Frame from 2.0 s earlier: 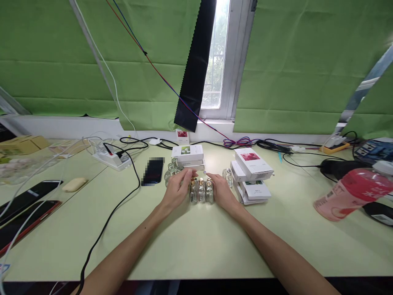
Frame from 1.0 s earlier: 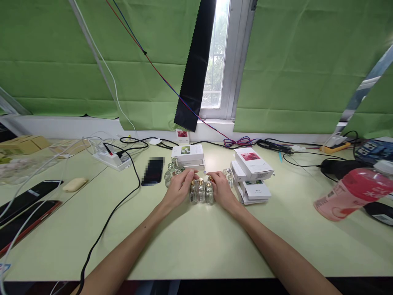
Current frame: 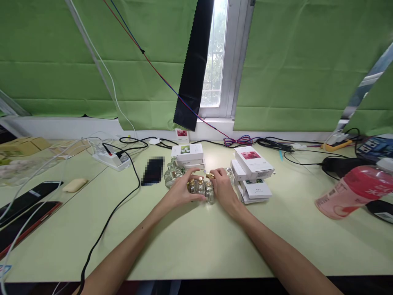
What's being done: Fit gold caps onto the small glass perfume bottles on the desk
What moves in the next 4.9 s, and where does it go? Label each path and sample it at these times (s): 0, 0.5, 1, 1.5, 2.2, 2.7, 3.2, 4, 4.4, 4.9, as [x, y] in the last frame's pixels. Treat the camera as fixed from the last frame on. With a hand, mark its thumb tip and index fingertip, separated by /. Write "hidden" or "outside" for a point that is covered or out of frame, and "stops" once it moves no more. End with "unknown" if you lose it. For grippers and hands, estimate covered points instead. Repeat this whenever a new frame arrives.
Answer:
small glass perfume bottle: [209, 192] [210, 190] [214, 186] [214, 184] [209, 190] [209, 190] hidden hidden hidden hidden
gold bottle cap: [210, 176] [213, 167] [215, 169] [214, 174] [210, 175] [207, 177] [202, 179] [198, 180] stops
left hand: [207, 199]/[201, 171] [209, 198]/[201, 172] [213, 193]/[203, 170] [213, 188]/[201, 169] [202, 188]/[197, 172] [205, 189]/[200, 173] [206, 189]/[203, 175] [205, 189]/[204, 181] [203, 187]/[202, 186] [201, 188]/[202, 186]
right hand: [215, 179]/[207, 177] [218, 171]/[212, 166] [222, 171]/[216, 165] [222, 173]/[216, 168] [218, 174]/[212, 171] [213, 177]/[205, 171] [210, 180]/[200, 173] [204, 181]/[194, 176] stops

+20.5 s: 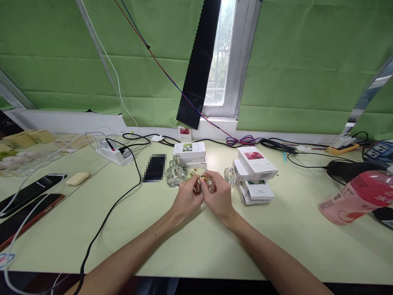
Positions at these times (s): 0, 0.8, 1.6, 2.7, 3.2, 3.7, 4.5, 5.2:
small glass perfume bottle: [211, 185] [211, 184] [212, 184] [217, 184] [220, 183] [221, 182] [221, 182] [216, 187]
left hand: [202, 189]/[205, 185] [203, 189]/[205, 183] [203, 189]/[205, 183] [204, 179]/[201, 173] [193, 180]/[196, 173] [191, 183]/[197, 179] [195, 176]/[197, 183] [194, 173]/[195, 176]
right hand: [203, 180]/[202, 175] [203, 180]/[203, 176] [202, 180]/[204, 178] [213, 176]/[209, 173] [216, 174]/[212, 171] [218, 173]/[213, 169] [218, 174]/[212, 171] [210, 181]/[206, 177]

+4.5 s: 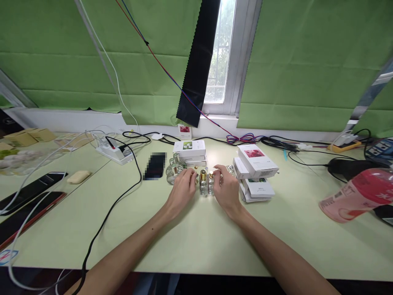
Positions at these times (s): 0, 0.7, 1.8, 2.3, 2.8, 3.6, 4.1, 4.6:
gold bottle cap: [196, 177] [195, 179] [200, 183] [201, 181] [216, 168] [213, 169] [212, 171] [212, 173]
left hand: [194, 174]/[197, 181] [194, 171]/[195, 174] [196, 175]/[199, 178] [195, 177]/[200, 175] [205, 180]/[199, 168] [209, 189]/[206, 168] stops
right hand: [218, 172]/[212, 169] [210, 179]/[206, 175] [199, 189]/[196, 175] [199, 189]/[195, 175] [215, 172]/[218, 164] [212, 173]/[213, 165] [211, 174]/[211, 166] [210, 176]/[211, 169]

